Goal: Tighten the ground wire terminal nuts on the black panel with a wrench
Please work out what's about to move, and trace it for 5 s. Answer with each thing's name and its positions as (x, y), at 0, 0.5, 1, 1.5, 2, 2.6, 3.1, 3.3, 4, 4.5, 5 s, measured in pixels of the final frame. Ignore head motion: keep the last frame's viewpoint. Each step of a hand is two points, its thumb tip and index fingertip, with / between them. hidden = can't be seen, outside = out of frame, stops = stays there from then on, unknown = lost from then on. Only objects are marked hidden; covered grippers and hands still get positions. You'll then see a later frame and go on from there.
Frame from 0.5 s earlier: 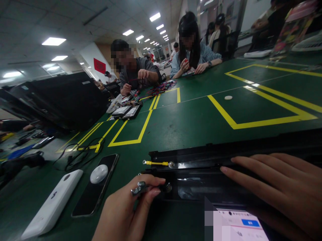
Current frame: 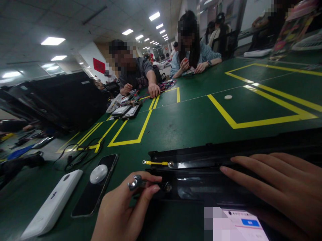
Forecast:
small silver wrench: (145, 184) (140, 181) (149, 190) (150, 191) (150, 185) (152, 183) (145, 183) (145, 186) (144, 180) (145, 178) (144, 176)
left hand: (147, 183)/(157, 183) (143, 177)/(149, 177) (155, 182)/(154, 182) (155, 182)/(155, 184) (150, 184)/(159, 185) (152, 182)/(162, 184) (146, 178)/(155, 181) (147, 181)/(158, 184) (150, 180)/(159, 183) (155, 178)/(155, 182) (154, 176)/(155, 181)
right hand: (241, 203)/(224, 179) (242, 204)/(215, 173) stops

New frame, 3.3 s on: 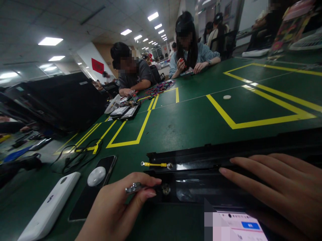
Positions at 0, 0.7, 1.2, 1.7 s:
small silver wrench: (143, 188) (142, 183) (143, 180) (142, 179)
left hand: (145, 184)/(156, 187) (148, 183)/(157, 185) (153, 180)/(154, 184) (152, 178)/(153, 183)

